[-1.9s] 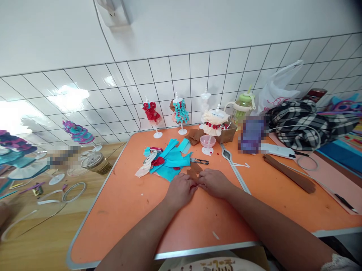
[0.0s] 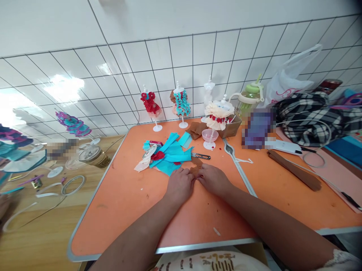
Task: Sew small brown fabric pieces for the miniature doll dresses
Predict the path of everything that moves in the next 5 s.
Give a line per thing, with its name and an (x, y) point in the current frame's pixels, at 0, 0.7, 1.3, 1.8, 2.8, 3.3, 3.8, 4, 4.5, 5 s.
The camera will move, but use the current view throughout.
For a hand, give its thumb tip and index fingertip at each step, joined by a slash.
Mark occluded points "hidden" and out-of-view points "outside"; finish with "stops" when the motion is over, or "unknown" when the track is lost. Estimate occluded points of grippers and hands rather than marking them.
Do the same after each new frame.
right hand: (199, 176)/(200, 180) (199, 176)/(199, 178) (199, 176)/(198, 176) (201, 176)/(198, 179) (200, 176)/(200, 178) (199, 176)/(199, 178) (200, 175)/(199, 175) (205, 167)/(202, 167) (200, 176)/(200, 178) (200, 177)/(199, 179)

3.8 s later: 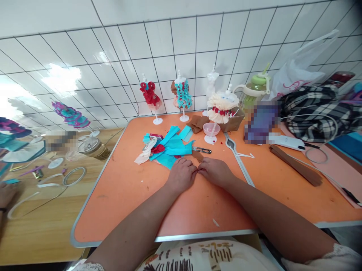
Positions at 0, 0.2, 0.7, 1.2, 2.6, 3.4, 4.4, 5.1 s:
small brown fabric piece: (199, 160) (199, 160) (194, 163) (194, 163) (197, 164) (197, 165) (197, 167) (197, 169)
right hand: (200, 168)/(199, 169) (205, 161)/(202, 161) (200, 169)/(200, 172) stops

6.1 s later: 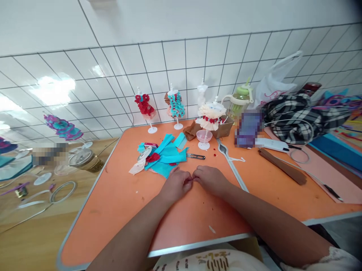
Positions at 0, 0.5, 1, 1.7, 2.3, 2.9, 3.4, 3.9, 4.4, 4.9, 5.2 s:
small brown fabric piece: (192, 178) (193, 176) (189, 172) (184, 168) (187, 168) (185, 168) (193, 187) (194, 182) (190, 178) (178, 162) (184, 165)
short strip of clear adhesive tape: hidden (232, 160) (229, 158) (184, 171) (185, 171) (183, 171) hidden hidden hidden hidden hidden
left hand: (189, 182)/(191, 184) (188, 179)/(189, 180) (185, 175)/(186, 176) (184, 171)/(183, 172) (183, 170)/(187, 170) (183, 169)/(184, 170) (189, 183)/(193, 186) (186, 180)/(192, 182) (187, 179)/(190, 180) (177, 164)/(178, 165) (182, 167)/(183, 168)
right hand: (197, 177)/(196, 177) (236, 160)/(234, 160) (228, 159)/(228, 160) (184, 172)/(185, 174) (186, 170)/(186, 172) (186, 173)/(184, 170) (192, 173)/(193, 170) (192, 175)/(192, 176) (192, 177)/(192, 179) (187, 174)/(184, 173) (186, 169)/(183, 172)

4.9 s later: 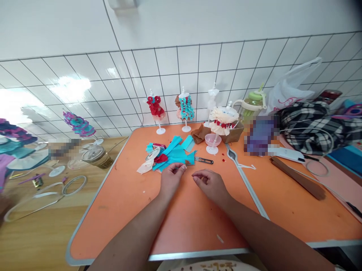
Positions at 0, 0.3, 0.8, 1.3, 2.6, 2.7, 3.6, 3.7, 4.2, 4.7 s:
small brown fabric piece: (187, 164) (193, 168) (195, 169) (197, 174) (197, 174) (199, 175) (198, 181) (199, 178) (195, 179) (192, 172)
left hand: (186, 166)/(186, 167) (190, 170)/(191, 170) (194, 171)/(194, 173) (195, 175)/(197, 178) (195, 171)/(197, 175) (199, 175)/(199, 177) (199, 183)/(201, 180) (200, 182)/(200, 180) (197, 177)/(195, 178) (195, 172)/(192, 172)
right hand: (195, 177)/(192, 176) (195, 173)/(191, 175) (196, 173)/(195, 175) (196, 176)/(197, 177) (201, 176)/(196, 171) (201, 177)/(196, 172) (202, 177)/(198, 177) (202, 177)/(198, 177) (203, 162)/(204, 157) (212, 169)/(207, 161)

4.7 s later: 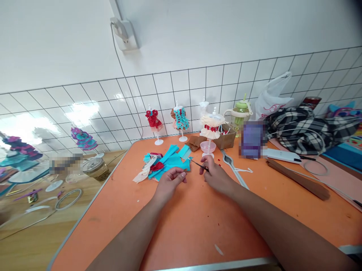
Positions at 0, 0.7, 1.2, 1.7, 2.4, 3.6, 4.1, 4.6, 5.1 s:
black thread snips: (201, 166) (192, 172) (191, 174) (192, 174) (192, 175) (197, 183) (200, 176) (192, 173) (192, 177)
left hand: (187, 173)/(185, 174) (185, 172)/(185, 173) (188, 176)/(187, 175) (190, 177)/(189, 177) (190, 178)/(190, 178) (189, 174)/(193, 174) (192, 181)/(194, 180) (186, 173)/(186, 173) (189, 175)/(189, 176)
right hand: (206, 172)/(201, 164) (195, 172)/(196, 180) (192, 176)/(193, 184) (192, 175)/(196, 184) (192, 176)/(192, 184) (195, 180)/(192, 178) (191, 182)/(189, 178) (196, 172)/(197, 181) (194, 174)/(195, 183)

